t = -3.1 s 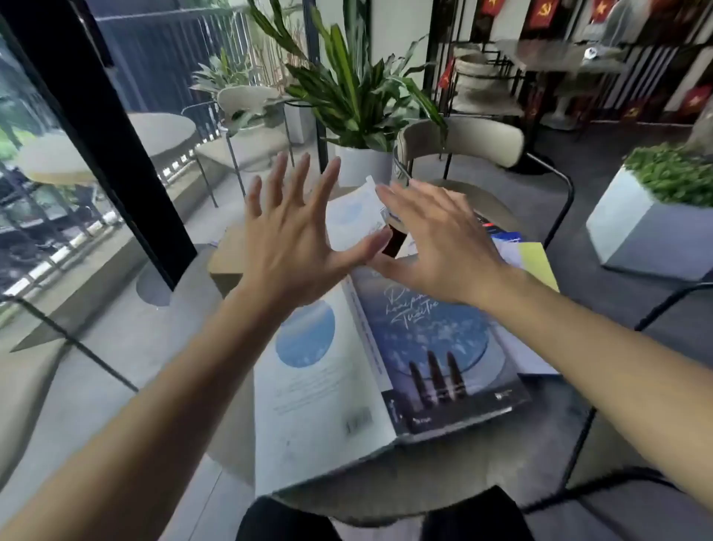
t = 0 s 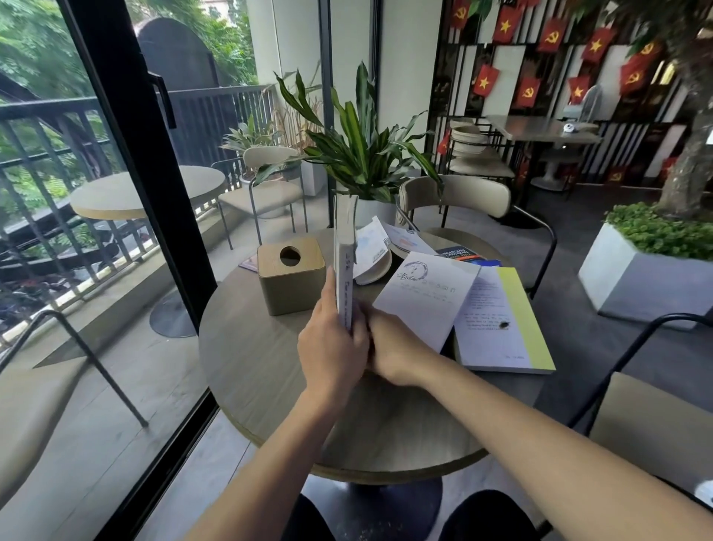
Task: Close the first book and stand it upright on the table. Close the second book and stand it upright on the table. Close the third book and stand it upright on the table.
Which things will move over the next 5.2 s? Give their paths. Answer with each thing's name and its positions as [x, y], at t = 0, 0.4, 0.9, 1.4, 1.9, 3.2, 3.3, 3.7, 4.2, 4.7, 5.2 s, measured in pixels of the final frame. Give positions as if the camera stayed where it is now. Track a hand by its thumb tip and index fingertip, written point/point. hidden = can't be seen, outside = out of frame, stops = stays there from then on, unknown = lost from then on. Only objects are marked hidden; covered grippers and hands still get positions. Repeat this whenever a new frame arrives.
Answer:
white and blue illustrated paperback: [344, 265] [350, 267] [349, 271] [361, 268] [367, 265] [356, 264] [355, 263] [363, 262] stops
white paperback with round emblem: [427, 296] [426, 296] [421, 309] [417, 268] [385, 268] [367, 265] [367, 264] [374, 263] [376, 263] stops
white book with yellow-green stripe: [499, 318] [499, 318] [499, 318] [499, 318] [499, 318] [491, 318] [486, 319] [485, 320] [441, 284] [398, 279] [393, 280]
left hand: [351, 305]/[332, 271] [357, 319]/[334, 278] [354, 310]/[332, 282] [365, 311]/[337, 271] [405, 315]/[348, 232] [379, 299]/[349, 251] [380, 299]/[349, 251] [384, 299]/[355, 253] [388, 299]/[359, 253] [387, 309]/[366, 257] [412, 319]/[367, 258]
right hand: [345, 343]/[335, 320] [371, 334]/[382, 285] [400, 319]/[481, 269] [430, 269]/[436, 264] [382, 282]/[373, 239] [448, 295]/[511, 285] [451, 297]/[518, 289] [461, 307]/[529, 298] [462, 253]/[467, 257] [381, 265]/[377, 248] [382, 264]/[370, 254]

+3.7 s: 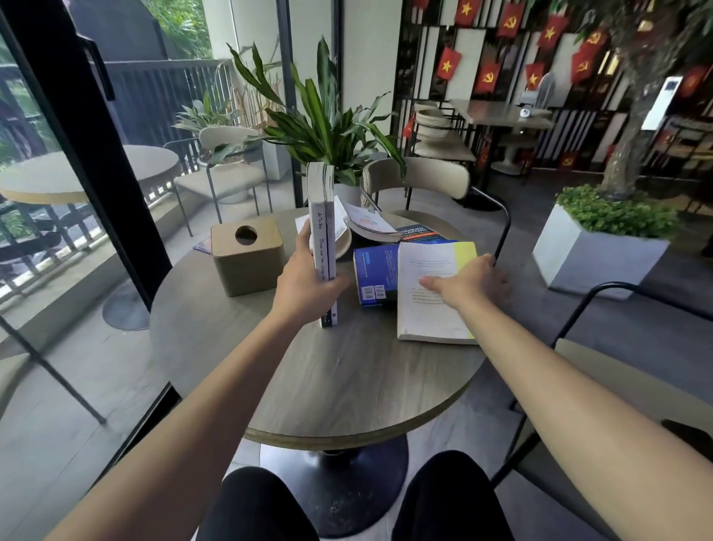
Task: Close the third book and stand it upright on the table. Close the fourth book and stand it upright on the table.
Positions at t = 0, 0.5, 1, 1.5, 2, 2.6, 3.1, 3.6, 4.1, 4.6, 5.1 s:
white book with yellow-green stripe: [438, 291] [393, 255] [351, 251] [347, 251] [345, 251] [344, 250] [347, 251] [340, 250] [343, 250] [346, 249] [340, 247]
bright blue paperback: [381, 272] [381, 272] [381, 272] [381, 272] [410, 265] [409, 263] [383, 223] [351, 222] [357, 227] [357, 228] [351, 226]
left hand: [341, 274]/[312, 229] [344, 273]/[315, 229] [343, 283]/[322, 233] [367, 291]/[324, 235] [355, 285]/[318, 241] [355, 286]/[316, 241] [356, 287]/[318, 238] [353, 286]/[315, 237] [356, 284]/[318, 235] [364, 300]/[321, 237] [363, 291]/[309, 238]
right hand: [416, 280]/[478, 269] [412, 225]/[418, 230] [335, 239]/[331, 223] [334, 237]/[324, 229] [383, 265]/[409, 231] [407, 280]/[467, 256] [393, 211]/[413, 177] [349, 244]/[376, 210] [356, 269]/[362, 256] [350, 304]/[346, 237] [349, 308]/[338, 243]

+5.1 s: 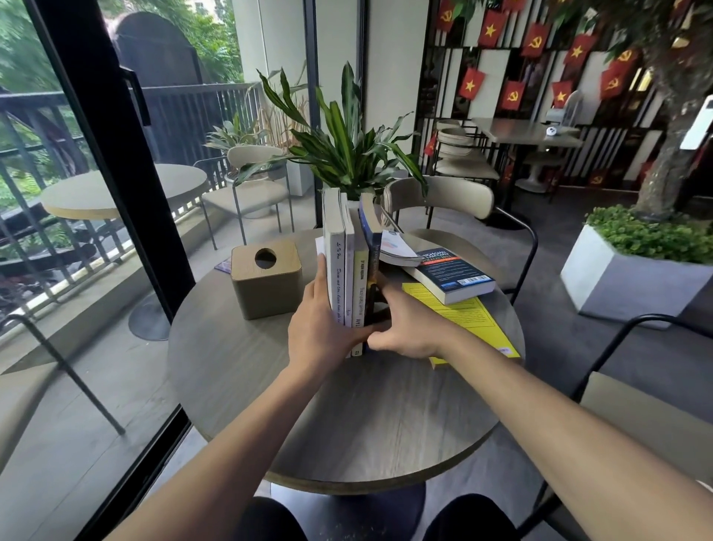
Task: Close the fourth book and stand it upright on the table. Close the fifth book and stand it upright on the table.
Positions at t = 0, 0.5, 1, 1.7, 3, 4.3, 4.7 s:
white and blue illustrated paperback: [334, 262] [320, 261] [323, 257] [323, 255] [323, 258] [316, 255] [315, 255]
white paperback with round emblem: [348, 264] [332, 264] [335, 259] [337, 256] [336, 260] [329, 256] [328, 256]
white book with yellow-green stripe: [360, 278] [345, 275] [348, 268] [349, 266] [348, 270] [341, 267] [340, 266]
bright blue paperback: [372, 259] [358, 260] [358, 254] [360, 252] [357, 257] stops
pale lavender paperback: [396, 249] [396, 249] [386, 242] [375, 245] [375, 260] [358, 250] [357, 246]
left hand: [383, 322]/[329, 263] [365, 317]/[312, 268] [363, 307]/[311, 265] [362, 305]/[309, 260] [364, 308]/[311, 261] [370, 307]/[321, 261] [372, 310]/[322, 264]
right hand: [367, 339]/[358, 270] [374, 300]/[359, 265] [358, 258]/[376, 229] [392, 242]/[388, 246] [373, 310]/[375, 303] [371, 333]/[358, 275] [375, 289]/[362, 259]

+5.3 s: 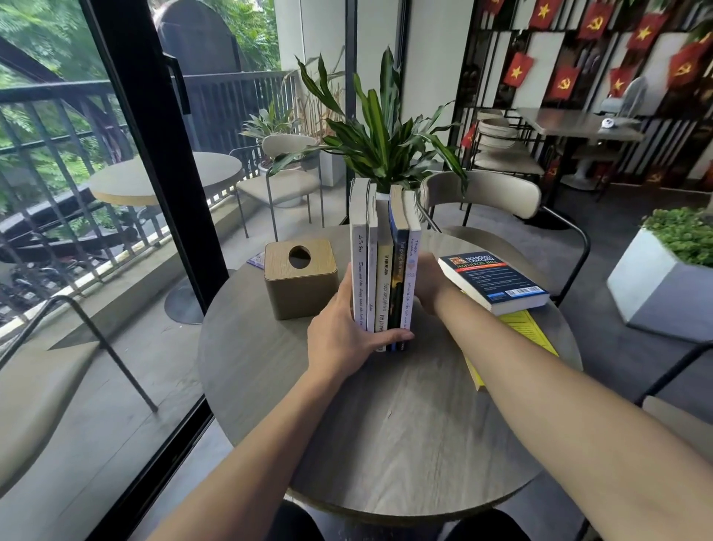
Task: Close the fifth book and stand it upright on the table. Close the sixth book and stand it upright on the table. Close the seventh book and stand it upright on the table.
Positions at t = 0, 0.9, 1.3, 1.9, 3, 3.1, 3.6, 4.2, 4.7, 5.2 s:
thick dark book with orange stripe: [492, 280] [492, 280] [487, 279] [494, 269] [427, 292] [425, 292] [427, 293] [426, 292] stops
yellow paperback: [513, 340] [513, 340] [513, 340] [513, 340] [513, 340] [513, 340] [507, 343] [474, 266] [442, 282] [438, 277]
left hand: [415, 330]/[357, 265] [420, 292]/[359, 257] [424, 292]/[362, 254] [423, 293]/[363, 259] [439, 294]/[355, 248] [438, 293]/[355, 249] [438, 293]/[356, 246] [435, 296]/[354, 250] [426, 306]/[353, 251] [414, 328]/[359, 253]
right hand: [398, 263]/[397, 274] [417, 330]/[413, 292] [494, 280]/[528, 260] [494, 269]/[517, 272] [406, 354]/[414, 288] [424, 347]/[421, 290] [467, 341]/[524, 338] [480, 287]/[490, 275] [419, 315]/[425, 279] [396, 346]/[420, 289]

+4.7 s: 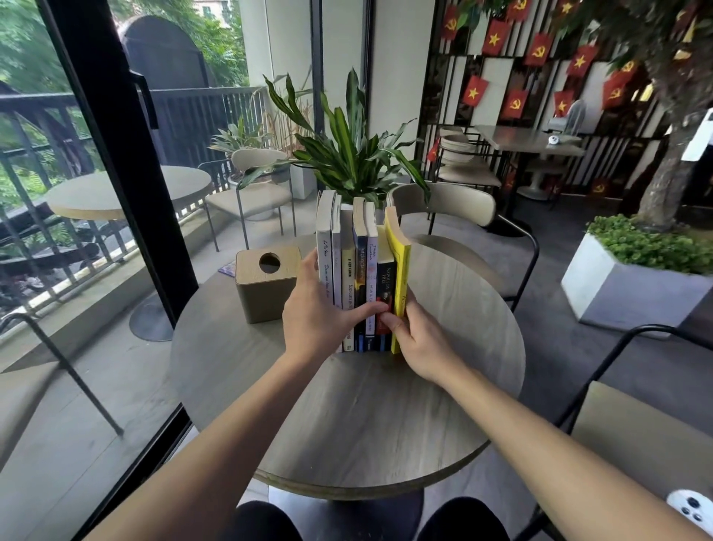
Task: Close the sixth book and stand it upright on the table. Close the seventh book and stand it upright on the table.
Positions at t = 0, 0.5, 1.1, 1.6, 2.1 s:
thick dark book with orange stripe: [384, 288] [383, 287] [382, 282] [379, 275] [378, 274]
yellow paperback: [399, 279] [396, 275] [394, 268] [391, 261] [391, 260]
tan tissue box: [269, 283] [269, 283] [265, 277] [283, 276] [281, 280]
left hand: [386, 301]/[320, 255] [377, 322]/[326, 257] [362, 312]/[323, 240] [358, 309]/[330, 257] [350, 314]/[324, 267]
right hand: [381, 310]/[386, 278] [361, 340]/[382, 288] [354, 332]/[378, 280] [353, 324]/[374, 275] [360, 321]/[373, 282]

